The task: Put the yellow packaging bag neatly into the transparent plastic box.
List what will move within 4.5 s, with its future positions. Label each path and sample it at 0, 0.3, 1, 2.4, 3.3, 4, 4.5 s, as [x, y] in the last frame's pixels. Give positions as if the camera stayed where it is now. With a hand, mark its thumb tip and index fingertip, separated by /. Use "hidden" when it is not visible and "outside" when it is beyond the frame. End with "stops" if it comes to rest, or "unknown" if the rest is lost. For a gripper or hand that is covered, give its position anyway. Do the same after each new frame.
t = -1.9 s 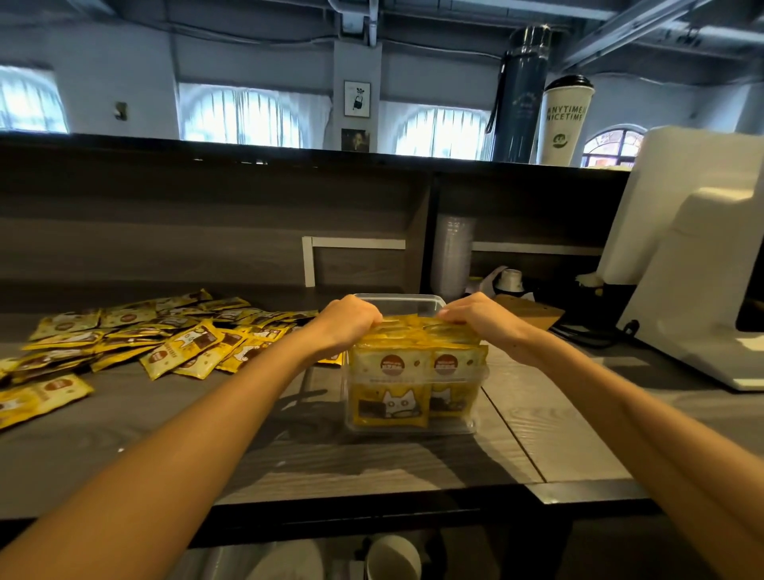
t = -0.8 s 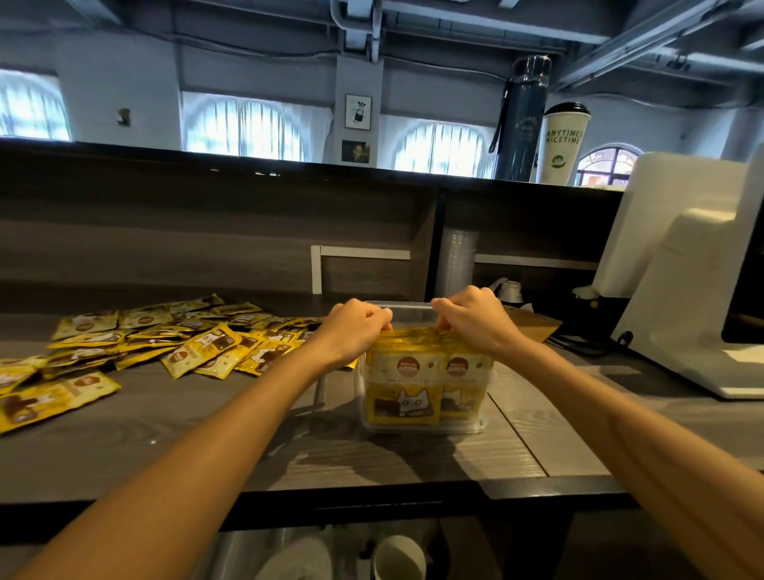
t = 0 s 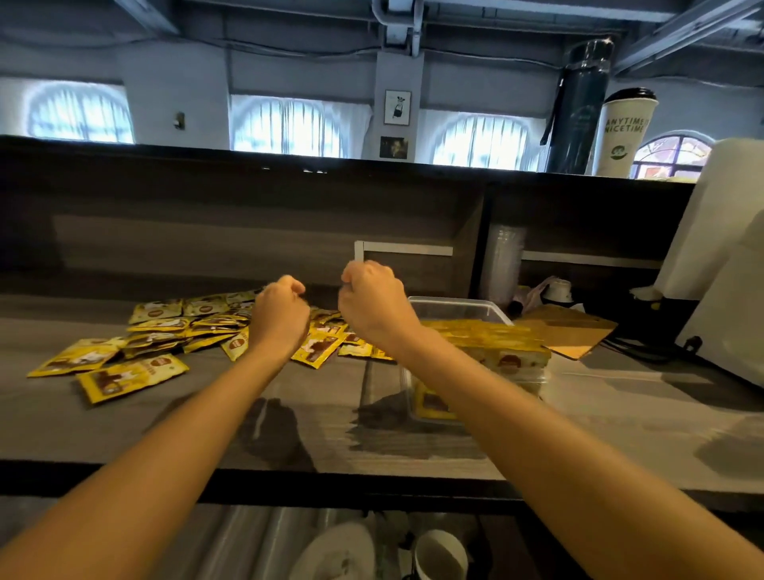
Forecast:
yellow cat-print packet: [240, 343] [262, 333] [295, 359] [350, 264] [439, 324] stops
yellow cat-print packet: hidden hidden [322, 374] [414, 252] [481, 321] [491, 331] [491, 330]
left hand: [286, 295]/[298, 283] [252, 346]/[252, 321] [267, 371]/[253, 394] [330, 255]/[339, 242] [435, 310]/[450, 313] [443, 302]/[452, 329] [441, 283]/[445, 306]
right hand: [347, 281]/[343, 278] [303, 365]/[310, 346] [321, 377]/[340, 389] [425, 229]/[421, 227] [490, 312]/[485, 315] [486, 315]/[481, 331] [481, 303]/[477, 320]

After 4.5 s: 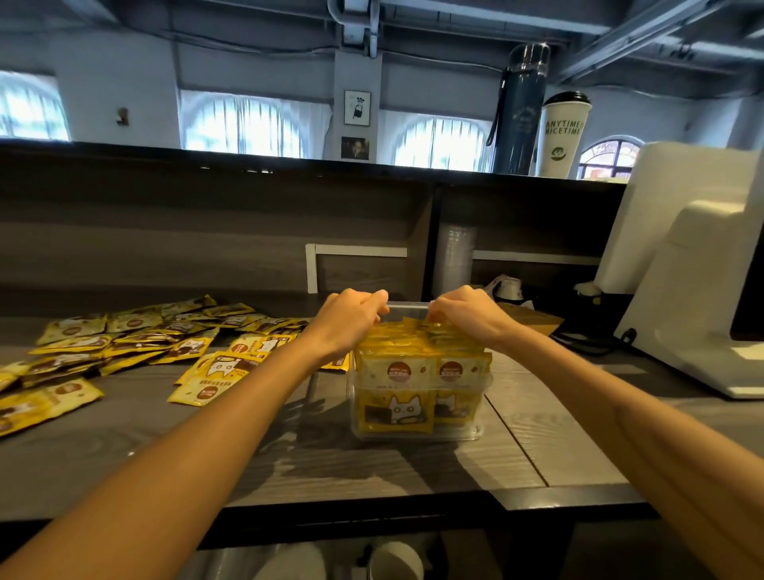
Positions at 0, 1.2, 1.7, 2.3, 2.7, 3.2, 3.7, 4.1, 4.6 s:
yellow cat-print packet: [203, 389] [184, 390] [189, 414] [170, 419] [201, 313] [375, 274] [387, 324] stops
yellow cat-print packet: [223, 367] [215, 369] [238, 398] [248, 406] [267, 291] [431, 268] [429, 314] [430, 325] [435, 326]
left hand: [384, 287]/[391, 310] [199, 373]/[176, 389] [203, 386]/[205, 345] [178, 388]/[166, 378] [196, 289]/[198, 270] [353, 266]/[366, 253] [393, 309]/[403, 311] [384, 319]/[378, 341] [386, 314]/[383, 343]
right hand: [428, 306]/[425, 323] [243, 388]/[243, 379] [268, 376]/[272, 369] [258, 385]/[268, 381] [313, 275]/[310, 268] [446, 261]/[454, 259] [443, 309]/[429, 293] [434, 315]/[427, 334] [434, 314]/[432, 333]

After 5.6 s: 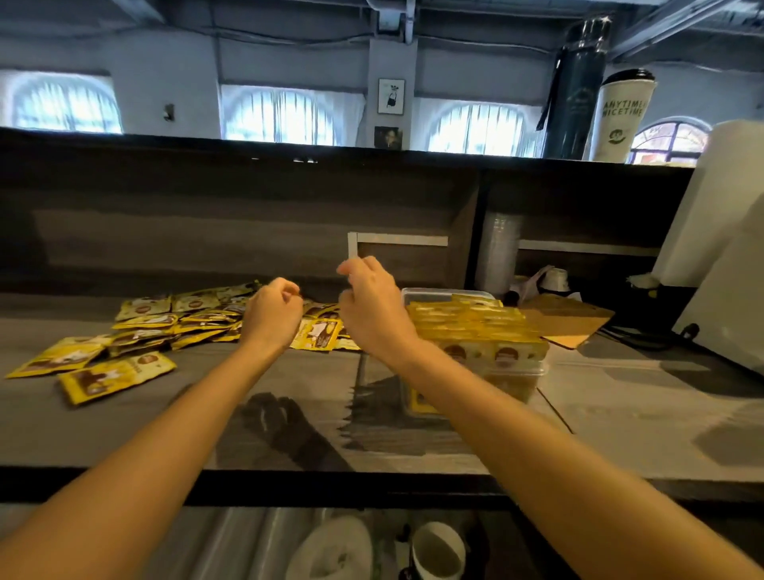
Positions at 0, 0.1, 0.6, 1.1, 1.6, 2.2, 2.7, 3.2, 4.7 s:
yellow cat-print packet: [315, 334] [315, 334] [302, 336] [280, 381] [272, 393] [272, 314] [394, 255] [446, 260] [431, 326]
yellow cat-print packet: [347, 342] [347, 342] [375, 341] [342, 353] [330, 369] [323, 301] [460, 238] [490, 257] [470, 257]
left hand: [290, 291]/[296, 285] [282, 320]/[285, 309] [311, 356]/[316, 342] [280, 351]/[265, 350] [287, 379]/[287, 338] [250, 304]/[246, 289] [371, 240]/[386, 225] [439, 237]/[444, 227] [460, 300]/[461, 305]
right hand: [345, 289]/[335, 264] [326, 331]/[324, 303] [340, 359]/[354, 349] [333, 361]/[355, 348] [322, 376]/[351, 330] [335, 288]/[338, 253] [473, 221]/[472, 217] [483, 239]/[472, 233] [493, 241]/[493, 243]

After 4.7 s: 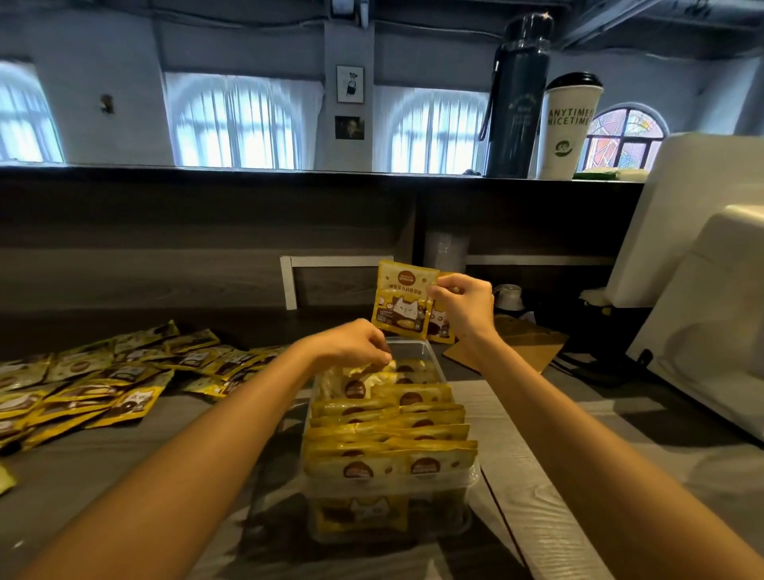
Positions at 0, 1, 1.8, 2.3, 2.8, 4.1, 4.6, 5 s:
yellow cat-print packet: [405, 300] [386, 364] [395, 396] [397, 396] hidden hidden hidden hidden
yellow cat-print packet: outside outside outside outside outside [47, 457] [183, 427] [157, 424]
yellow cat-print packet: hidden hidden hidden hidden hidden [158, 423] [246, 420] [227, 421]
yellow cat-print packet: outside outside outside outside outside [158, 483] [230, 500] [230, 500]
left hand: [392, 357]/[395, 359] [369, 373]/[372, 336] [366, 382]/[348, 407] [357, 355]/[362, 374] [151, 348]/[171, 350] [164, 458]/[166, 419] [205, 429]/[177, 401] [161, 411]/[143, 390]
right hand: [429, 281]/[431, 282] [400, 358]/[397, 361] [412, 375]/[403, 390] [419, 357]/[408, 373] [213, 353]/[207, 336] [186, 429]/[183, 430] [263, 418]/[290, 380] [244, 383]/[237, 393]

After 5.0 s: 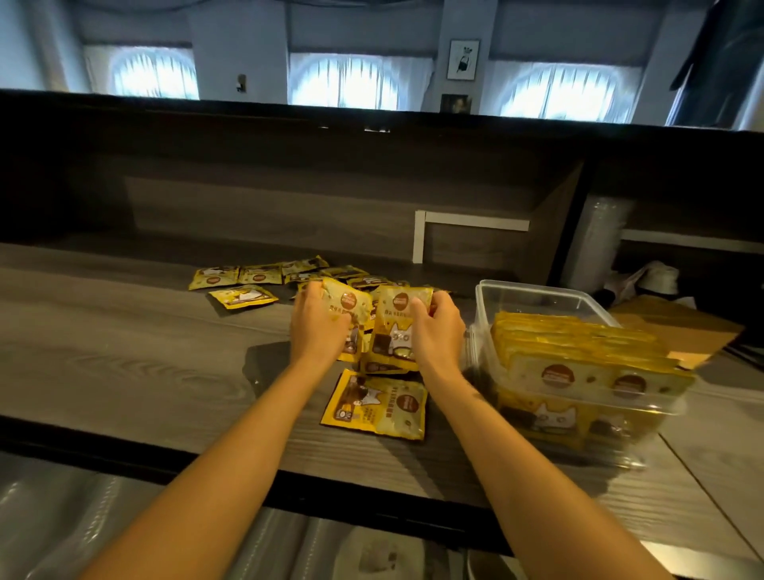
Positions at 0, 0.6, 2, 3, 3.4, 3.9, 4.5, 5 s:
yellow cat-print packet: [344, 318] [386, 230] [559, 323] hidden hidden hidden hidden hidden
yellow cat-print packet: [400, 326] [441, 232] [587, 326] hidden hidden hidden hidden hidden
yellow cat-print packet: [376, 405] [376, 405] [376, 405] [365, 388] [315, 389] [304, 387] [356, 271] [527, 249]
yellow cat-print packet: [388, 364] [388, 364] [388, 364] [391, 353] [399, 358] [402, 374] [417, 266] [590, 244]
left hand: [343, 311]/[329, 291] [375, 231]/[369, 221] [521, 293]/[526, 315] [364, 381]/[346, 353] [361, 383]/[355, 355] [336, 375]/[322, 344] [349, 255]/[364, 236] [521, 221]/[529, 212]
right hand: [416, 298]/[411, 304] [490, 213]/[497, 186] [601, 309]/[592, 322] [418, 360]/[404, 336] [396, 354]/[420, 330] [392, 367]/[395, 331] [432, 237]/[423, 247] [605, 220]/[589, 216]

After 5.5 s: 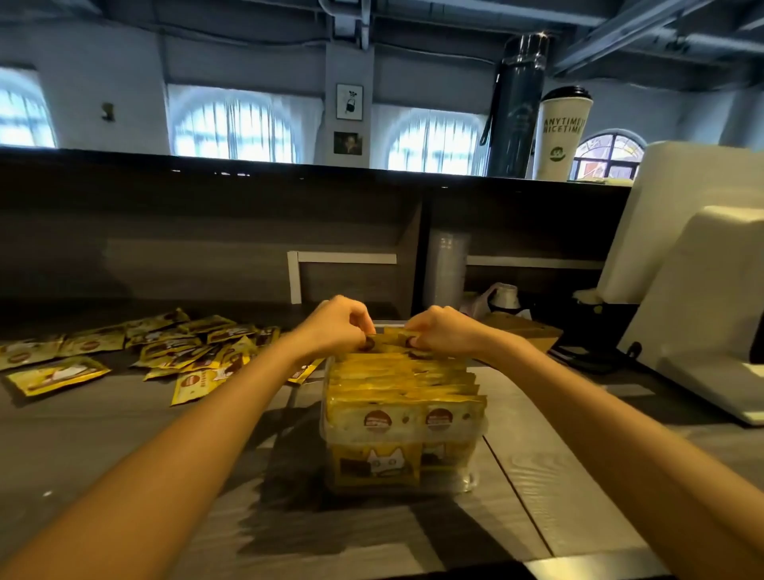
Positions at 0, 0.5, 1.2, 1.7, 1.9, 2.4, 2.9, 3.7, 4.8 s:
yellow cat-print packet: [372, 343] [363, 357] [369, 352] [366, 351] hidden hidden hidden hidden hidden
yellow cat-print packet: [202, 384] [202, 384] [202, 384] [202, 384] [202, 384] [202, 384] [203, 390] [180, 448] [186, 314]
yellow cat-print packet: [303, 371] [303, 371] [303, 371] [303, 371] [303, 371] [303, 371] [292, 371] [254, 421] [272, 293]
left hand: [370, 341]/[378, 339] [368, 364]/[364, 374] [380, 329]/[387, 352] [349, 299]/[365, 305] [307, 287]/[314, 268] [180, 384]/[192, 362] [212, 394]/[213, 411] [190, 441]/[205, 396] [173, 303]/[165, 289]
right hand: [406, 339]/[398, 345] [416, 353]/[410, 364] [407, 334]/[406, 361] [406, 309]/[401, 334] [362, 290]/[361, 306] [229, 398]/[247, 377] [260, 403]/[282, 387] [233, 424]/[266, 383] [292, 278]/[284, 270]

